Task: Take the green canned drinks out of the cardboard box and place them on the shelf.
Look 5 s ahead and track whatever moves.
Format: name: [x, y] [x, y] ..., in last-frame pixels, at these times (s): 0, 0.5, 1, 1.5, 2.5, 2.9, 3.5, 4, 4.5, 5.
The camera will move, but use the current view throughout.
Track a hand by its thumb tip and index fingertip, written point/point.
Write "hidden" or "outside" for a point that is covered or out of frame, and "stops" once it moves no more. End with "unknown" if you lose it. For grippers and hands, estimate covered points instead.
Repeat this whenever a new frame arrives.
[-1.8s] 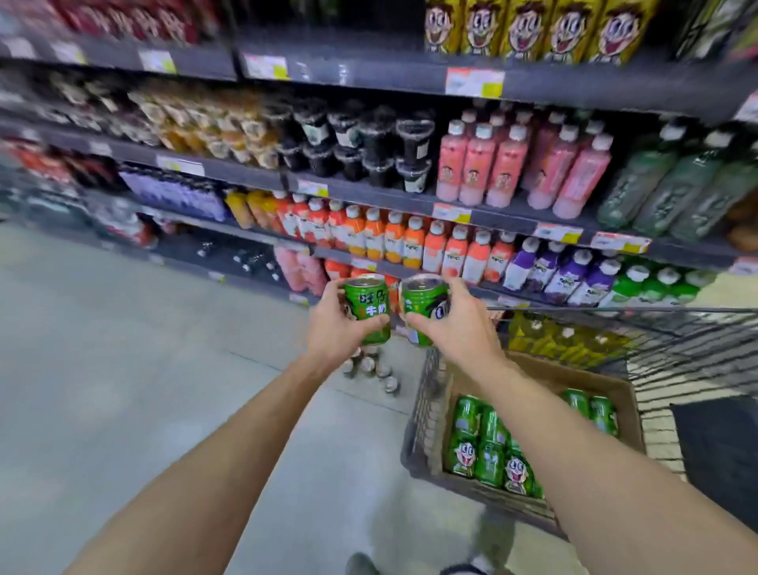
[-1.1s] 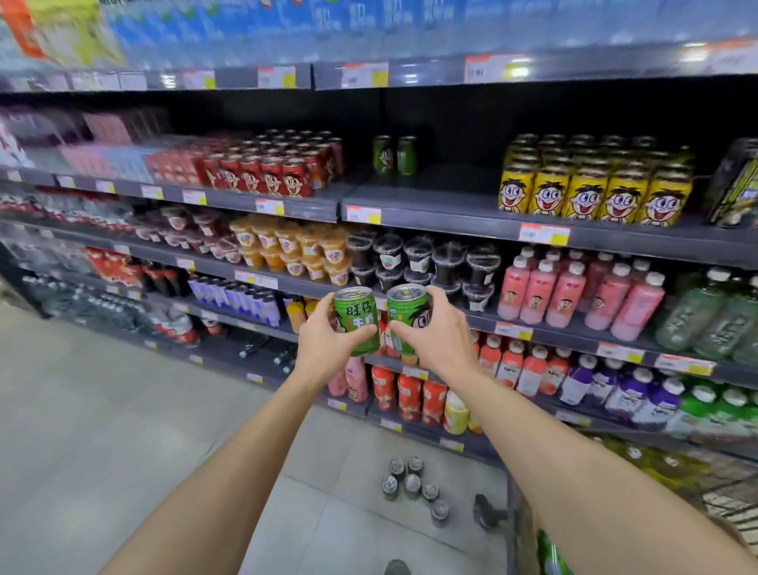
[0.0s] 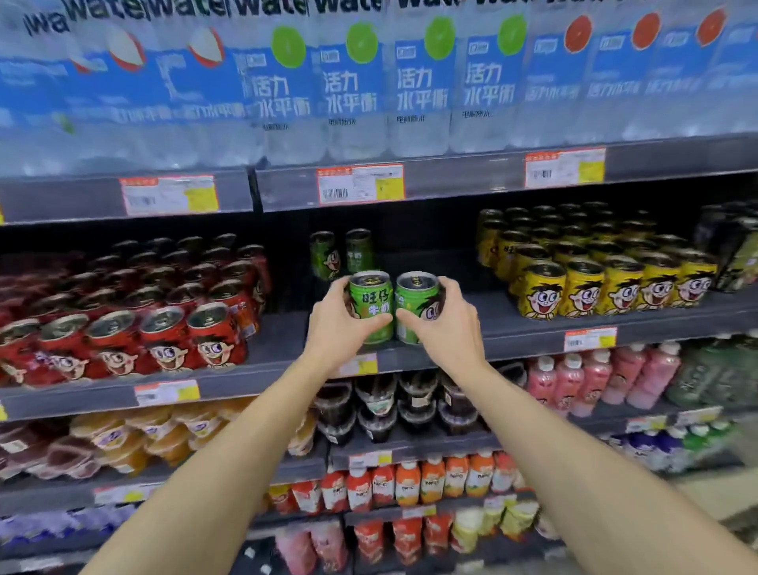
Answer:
green drink can: [371, 306] [393, 304] [397, 305] [398, 298] [392, 250] stops
green drink can: [418, 306] [431, 300] [438, 303] [440, 301] [439, 302] [439, 301] [440, 300] [440, 300] [437, 285] [428, 256]
left hand: [391, 316]/[355, 277] [408, 315]/[381, 283] [413, 317]/[381, 283] [410, 314]/[379, 291] [400, 259]/[381, 257] [399, 256]/[384, 257] [404, 309]/[385, 309] [397, 322]/[387, 312] [401, 323]/[389, 308] [406, 322]/[394, 308]
right hand: [398, 309]/[437, 278] [415, 302]/[452, 279] [421, 310]/[453, 281] [422, 308]/[455, 279] [423, 307]/[455, 274] [424, 307]/[457, 273] [423, 308]/[453, 283] [424, 308]/[457, 281] [427, 290]/[454, 267] [419, 260]/[441, 244]

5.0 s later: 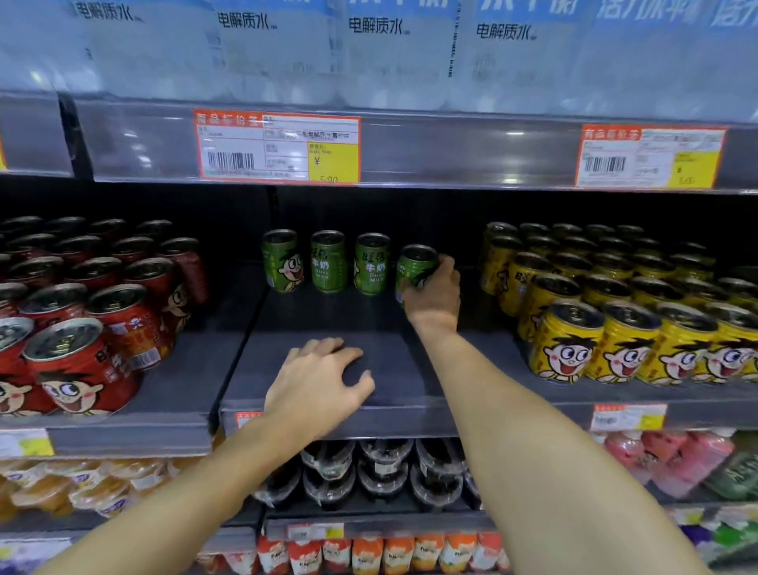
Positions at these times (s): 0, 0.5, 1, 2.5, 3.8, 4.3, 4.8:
left hand: [372, 367]/[362, 342] [376, 369]/[365, 343] [374, 370]/[364, 347] outside unknown
right hand: [405, 279]/[435, 261] [403, 268]/[433, 247] [396, 321]/[422, 313] outside unknown

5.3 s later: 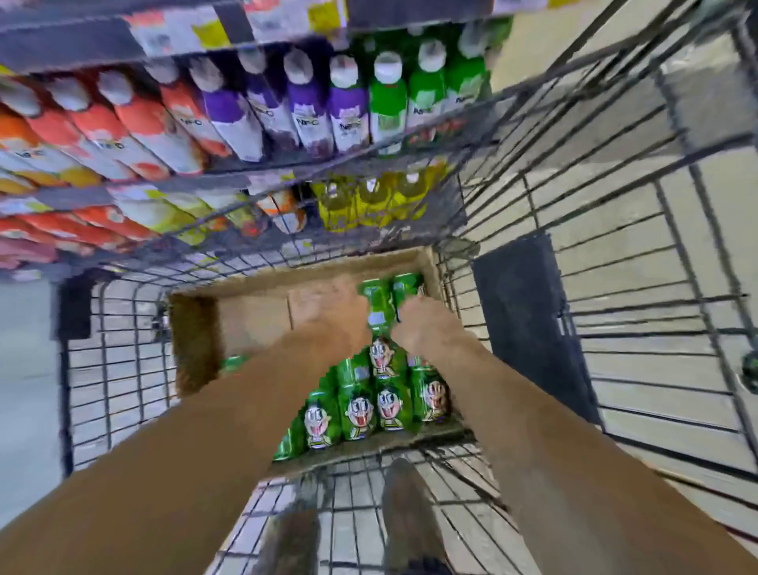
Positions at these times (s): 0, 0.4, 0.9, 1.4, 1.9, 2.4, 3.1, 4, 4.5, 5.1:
green drink can: [378, 303] [378, 303] [372, 299] [361, 305] [270, 314] outside hidden hidden hidden hidden
green drink can: [409, 293] [409, 293] [402, 292] [396, 299] [318, 305] outside hidden hidden hidden hidden
left hand: [359, 325]/[348, 315] [383, 302]/[362, 297] [389, 301]/[354, 291] [373, 306]/[341, 296] [292, 321]/[257, 307] outside unknown
right hand: [395, 323]/[409, 318] [393, 304]/[415, 299] [388, 293]/[410, 287] [382, 307]/[408, 289] [298, 321]/[334, 277] outside unknown

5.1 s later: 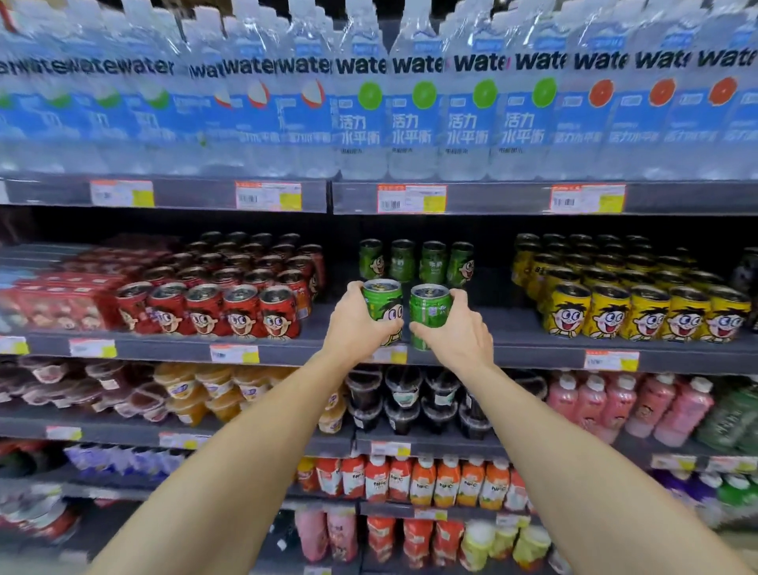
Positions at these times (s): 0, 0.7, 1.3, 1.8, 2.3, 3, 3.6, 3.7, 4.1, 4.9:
green drink can: [383, 311] [409, 294] [419, 298] [417, 298] [418, 299] [417, 299] [415, 299] [416, 298] [417, 297] [398, 290]
green drink can: [430, 315] [448, 297] [455, 305] [452, 303] [477, 291] [488, 268] stops
left hand: [401, 318]/[368, 286] [425, 306]/[400, 280] [432, 313]/[409, 284] [431, 319]/[409, 292] [432, 321]/[409, 297] [431, 320]/[411, 296] [431, 321]/[412, 296] [431, 321]/[412, 296] [430, 321]/[410, 295] [409, 311]/[381, 293]
right hand: [413, 320]/[451, 293] [434, 301]/[468, 279] [440, 308]/[472, 288] [436, 312]/[467, 287] [463, 300]/[496, 276] [474, 274]/[504, 258] [474, 270]/[503, 254] [474, 271]/[509, 254] [455, 289]/[474, 299] [449, 323]/[463, 316]

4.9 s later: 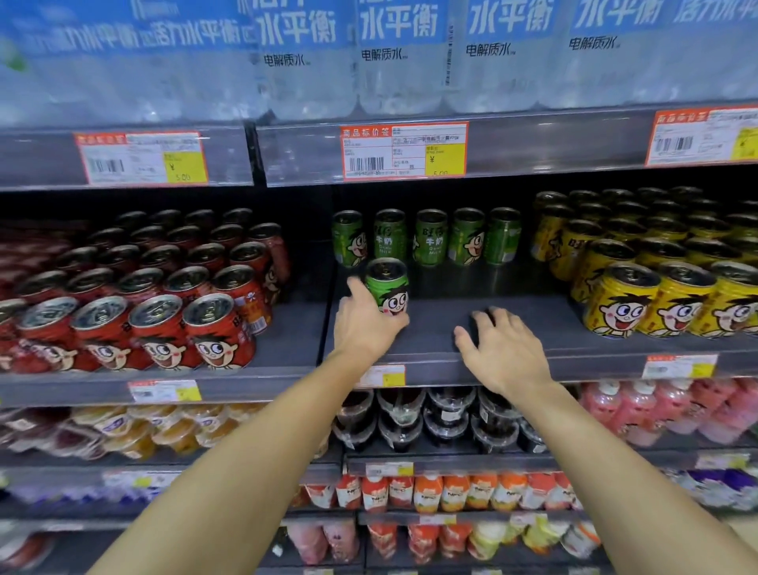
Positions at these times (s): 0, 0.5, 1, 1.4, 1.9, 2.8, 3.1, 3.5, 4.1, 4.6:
green drink can: [387, 289] [349, 267] [344, 258] stops
left hand: [405, 313]/[365, 289] [366, 290]/[332, 268] [360, 276]/[329, 259] [363, 275]/[331, 255] [363, 277]/[333, 260] [433, 458]/[416, 442] outside outside unknown
right hand: [460, 327]/[476, 313] [462, 328]/[475, 313] [461, 329]/[476, 312] [463, 326]/[476, 317] [462, 329]/[475, 313] [454, 468]/[485, 441] outside outside unknown

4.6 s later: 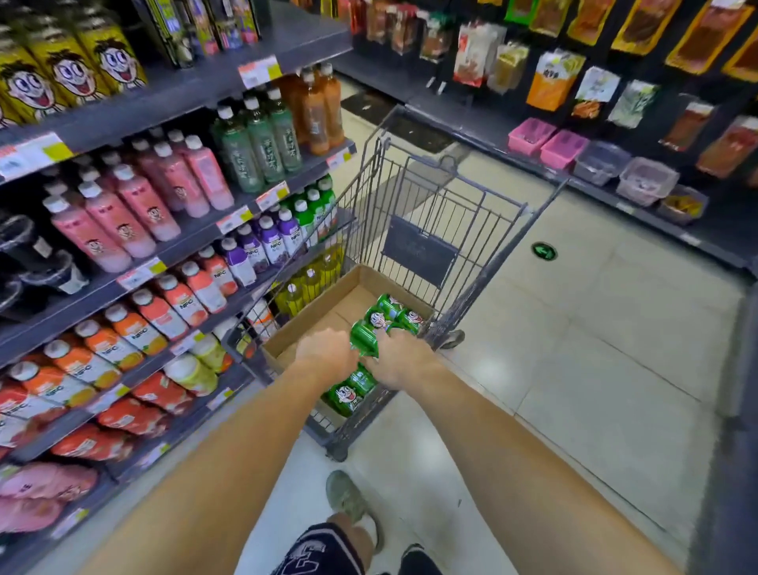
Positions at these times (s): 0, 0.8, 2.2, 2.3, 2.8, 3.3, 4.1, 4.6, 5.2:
green drink can: [325, 378] [325, 378] [294, 343] [280, 342] [111, 425] outside outside outside outside
green drink can: [342, 365] [342, 365] [321, 326] [311, 322] [178, 359] outside outside outside outside
left hand: [356, 345]/[339, 348] [329, 356]/[325, 363] [308, 335]/[283, 342] [295, 334]/[267, 339] [145, 409]/[79, 421] outside outside outside outside
right hand: [365, 352]/[383, 333] [338, 348]/[347, 347] [312, 333]/[314, 315] [304, 330]/[302, 307] [166, 378]/[161, 335] outside outside outside outside

